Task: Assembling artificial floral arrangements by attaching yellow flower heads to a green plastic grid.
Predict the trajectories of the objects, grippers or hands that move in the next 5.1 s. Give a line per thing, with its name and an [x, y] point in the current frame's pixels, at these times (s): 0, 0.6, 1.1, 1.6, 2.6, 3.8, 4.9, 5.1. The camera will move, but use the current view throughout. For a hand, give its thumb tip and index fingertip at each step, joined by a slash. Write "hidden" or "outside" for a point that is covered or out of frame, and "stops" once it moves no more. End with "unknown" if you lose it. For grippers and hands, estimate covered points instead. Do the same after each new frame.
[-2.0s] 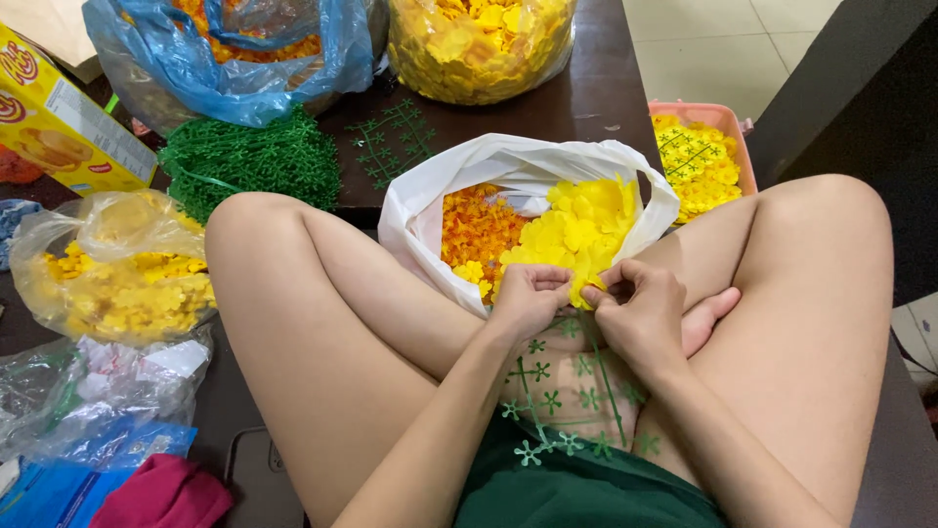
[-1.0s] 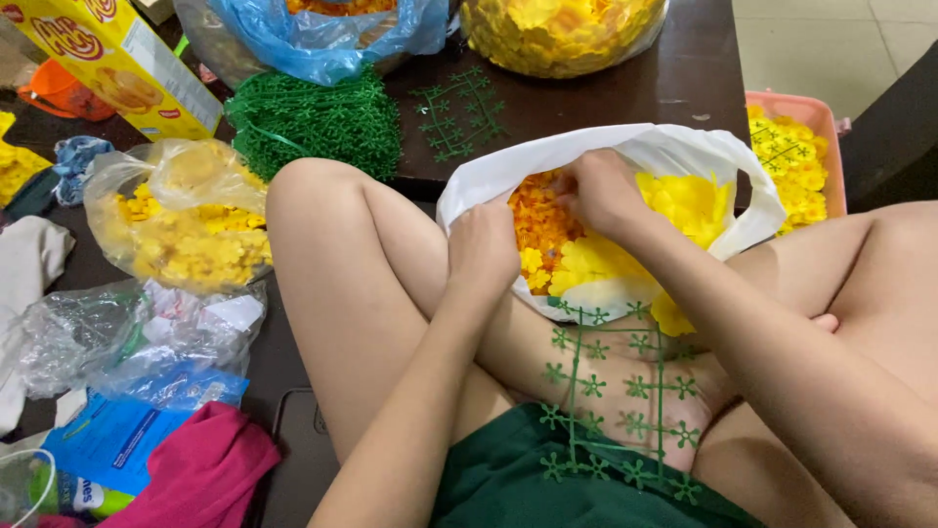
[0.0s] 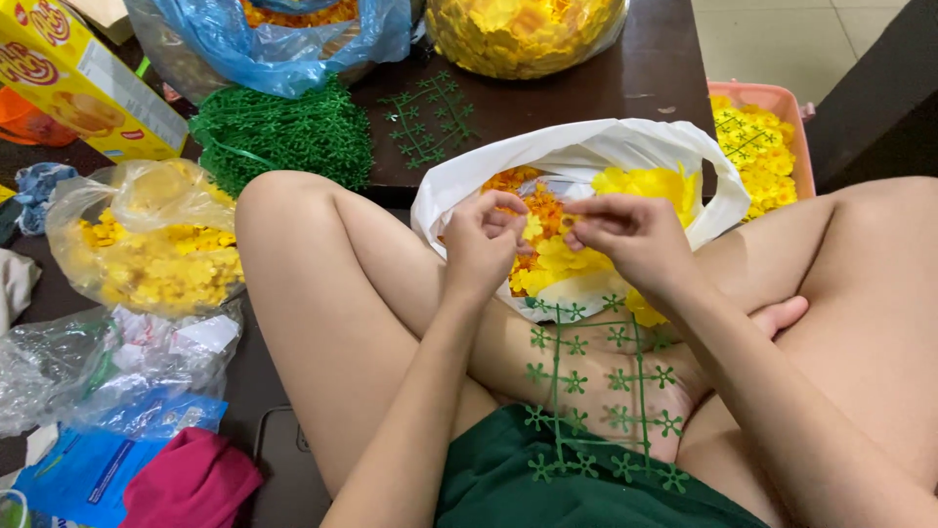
yellow flower head: hidden hidden hidden hidden [589, 248] [672, 218] [624, 230] [650, 234]
left hand: [520, 223]/[525, 211] [547, 232]/[552, 231] [588, 234]/[585, 230] [602, 238]/[605, 232] [596, 221]/[589, 217] [658, 161]/[649, 156] [613, 230]/[618, 221] [613, 248]/[610, 255]
right hand: [574, 228]/[567, 206] [593, 258]/[595, 241] [597, 249]/[604, 244] [602, 248]/[615, 243] [599, 249]/[606, 238] [661, 222]/[691, 201] [623, 249]/[649, 202] [639, 246]/[659, 226]

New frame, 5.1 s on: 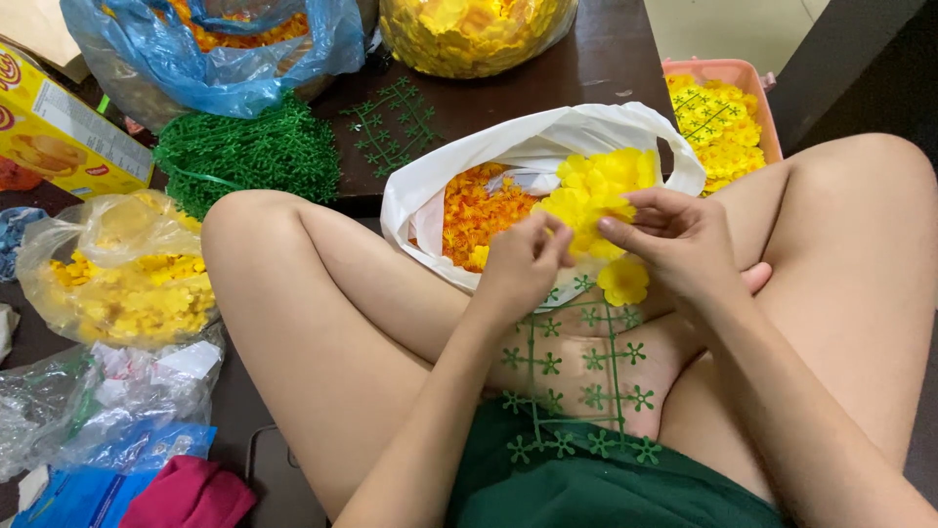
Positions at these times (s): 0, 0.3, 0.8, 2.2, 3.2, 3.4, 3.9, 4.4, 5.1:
yellow flower head: [613, 214] [610, 259] [600, 284] [610, 286] stops
left hand: [572, 230]/[572, 239] [592, 292]/[590, 283] [576, 273]/[592, 264] [583, 300]/[591, 288] [516, 273]/[525, 262] [476, 259]/[478, 241] [466, 251]/[470, 230] [475, 250]/[476, 241] [478, 219]/[484, 232]
right hand: [596, 226]/[613, 204] [604, 282]/[613, 246] [608, 290]/[610, 282] [595, 292]/[602, 259] [482, 214]/[487, 207] [532, 212]/[541, 198] [577, 216]/[589, 200] [571, 225]/[581, 207] [568, 229]/[570, 204]

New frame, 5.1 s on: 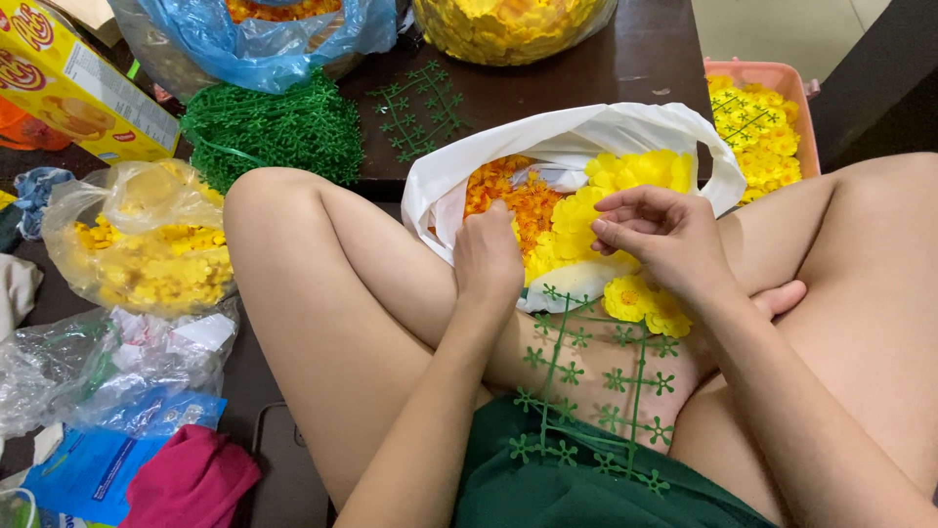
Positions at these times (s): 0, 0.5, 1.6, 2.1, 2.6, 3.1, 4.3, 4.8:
yellow flower head: hidden hidden hidden hidden hidden hidden [578, 196] [604, 228]
left hand: [501, 214]/[506, 227] [540, 212]/[541, 209] [568, 207]/[571, 203] [572, 172]/[572, 176] [599, 197]/[602, 185] [608, 210]/[614, 198] [571, 195]/[559, 189] [593, 208]/[590, 203]
right hand: [595, 231]/[598, 206] [599, 227]/[600, 210] [640, 212]/[652, 205] [629, 213]/[641, 191] [616, 221]/[628, 199] [628, 211]/[646, 199] [632, 204]/[635, 194] [596, 242]/[602, 217]

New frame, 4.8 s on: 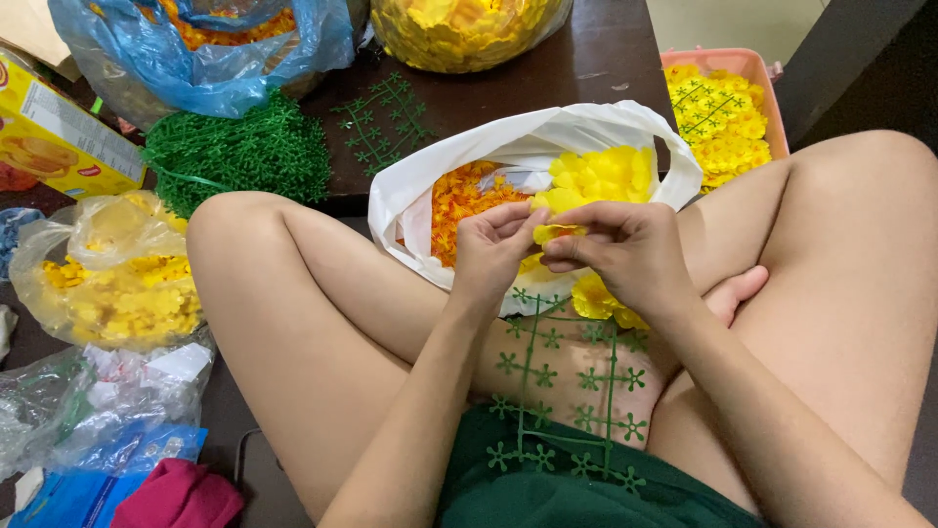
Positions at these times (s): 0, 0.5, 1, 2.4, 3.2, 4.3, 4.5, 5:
yellow flower head: [557, 230] [562, 232] [571, 224] [614, 323] [617, 322] [614, 333] stops
left hand: [545, 211]/[544, 206] [546, 210]/[547, 202] [548, 217]/[549, 202] [591, 326]/[595, 319] [592, 328]/[598, 317] [449, 237]/[459, 247] [465, 250]/[460, 239] [466, 231]/[458, 232]
right hand: [547, 246]/[552, 220] [544, 241]/[558, 217] [547, 230]/[586, 187] [615, 350]/[626, 346] [619, 343]/[624, 344] [492, 279]/[487, 272] [483, 285]/[488, 274] [507, 238]/[501, 206]

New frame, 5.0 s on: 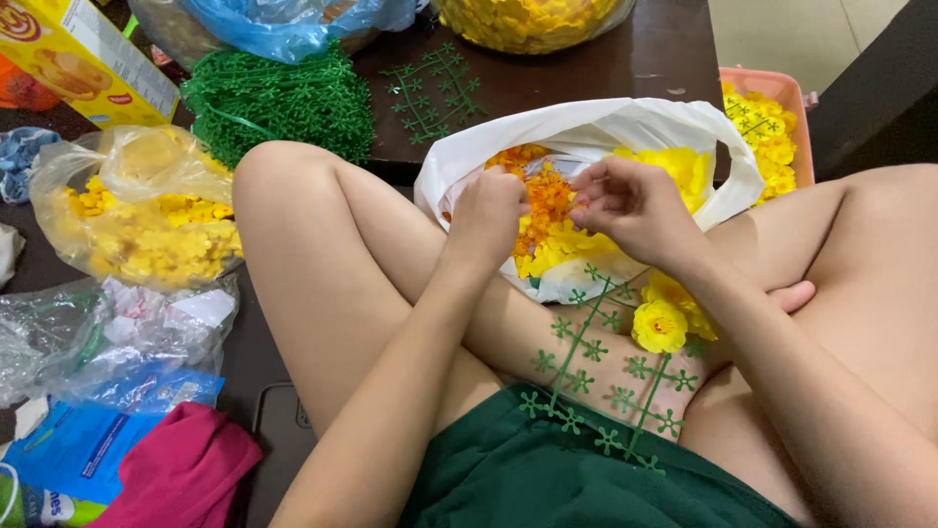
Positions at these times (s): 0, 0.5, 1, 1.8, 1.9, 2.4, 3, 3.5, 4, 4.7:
yellow flower head: hidden hidden hidden hidden hidden hidden hidden [591, 192] [616, 213] [630, 210]
left hand: [528, 208]/[519, 209] [559, 178]/[546, 193] [595, 196]/[593, 194] [605, 203]/[609, 202] [606, 200]/[611, 204] [624, 198]/[631, 204] [629, 143]/[626, 139] [593, 227]/[592, 172] [607, 191]/[596, 179] [621, 195]/[630, 191]
right hand: [576, 218]/[574, 186] [601, 224]/[605, 208] [611, 213]/[620, 203] [610, 221]/[623, 210] [611, 219]/[625, 207] [620, 219]/[629, 193] [669, 206]/[684, 187] [641, 210]/[654, 190] [616, 229]/[624, 214] [621, 222]/[635, 208]

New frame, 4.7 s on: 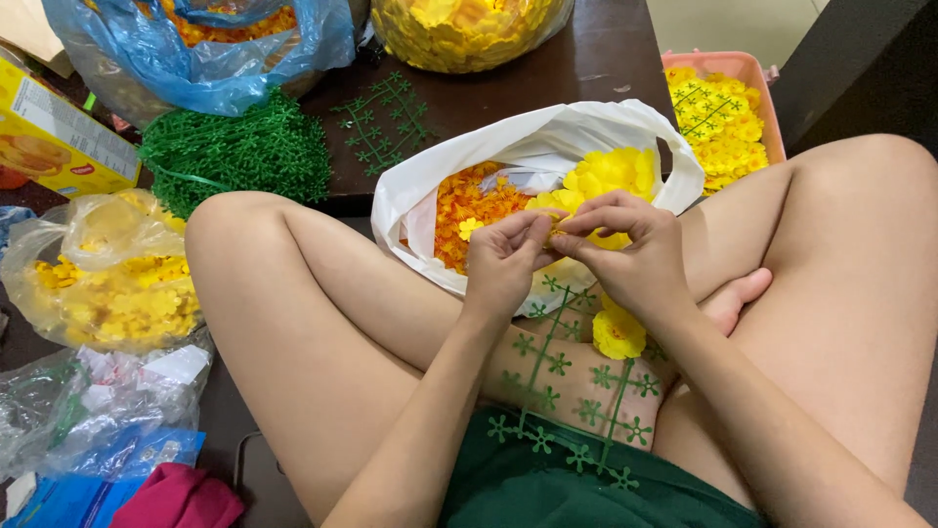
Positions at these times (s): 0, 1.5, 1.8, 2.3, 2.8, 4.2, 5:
green plastic grid: [579, 378] [579, 378] [579, 378] [579, 378] [587, 390] [612, 371] [600, 372]
yellow flower head: [560, 227] [604, 216] [606, 221] [612, 221] [717, 243] [647, 300] [661, 322]
left hand: [549, 213]/[559, 207] [602, 192]/[593, 179] [598, 211]/[592, 199] [599, 222]/[604, 215] [660, 352]/[656, 347] [646, 301]/[659, 301] [520, 245]/[532, 247]
right hand: [552, 241]/[563, 225] [612, 228]/[631, 206] [606, 230]/[622, 212] [615, 232]/[640, 214] [714, 276]/[737, 236] [665, 317]/[670, 321] [674, 277]/[684, 267]

